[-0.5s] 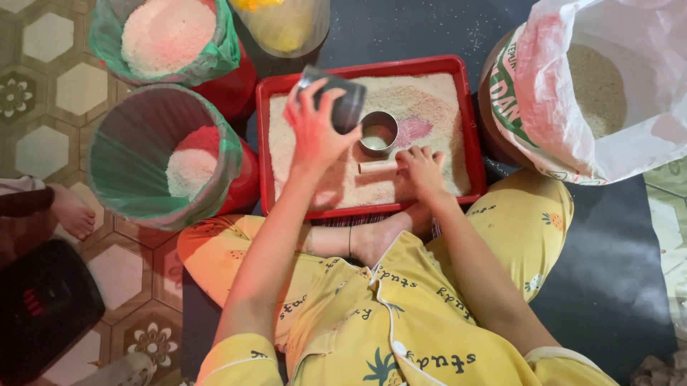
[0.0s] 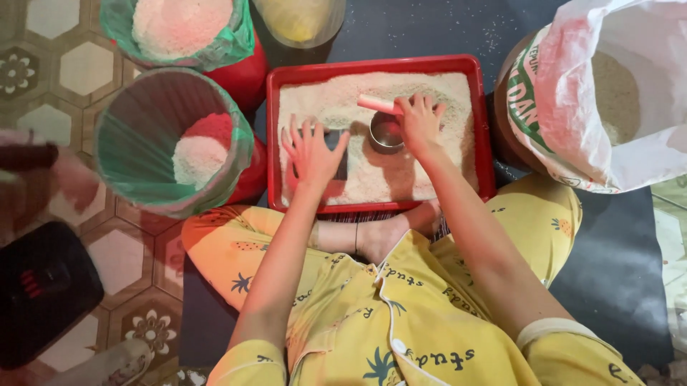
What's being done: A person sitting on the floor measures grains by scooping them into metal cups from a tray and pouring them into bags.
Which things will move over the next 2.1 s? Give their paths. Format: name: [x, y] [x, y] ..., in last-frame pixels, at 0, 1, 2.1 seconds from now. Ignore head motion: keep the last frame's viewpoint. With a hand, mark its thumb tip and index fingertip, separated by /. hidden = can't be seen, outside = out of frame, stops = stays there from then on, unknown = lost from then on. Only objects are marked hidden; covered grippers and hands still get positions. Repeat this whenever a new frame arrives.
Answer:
dark cylindrical metal cup: [325, 154] [324, 148] [327, 141]
shiny steel measuring cup: [386, 131] [389, 124] [193, 61]
short white pipe: [384, 105] [389, 169] [389, 169]
left hand: [348, 134]/[328, 134] [327, 117]/[321, 122] [327, 112]/[320, 108]
right hand: [397, 119]/[398, 105] [371, 147]/[402, 100] [227, 90]/[176, 38]

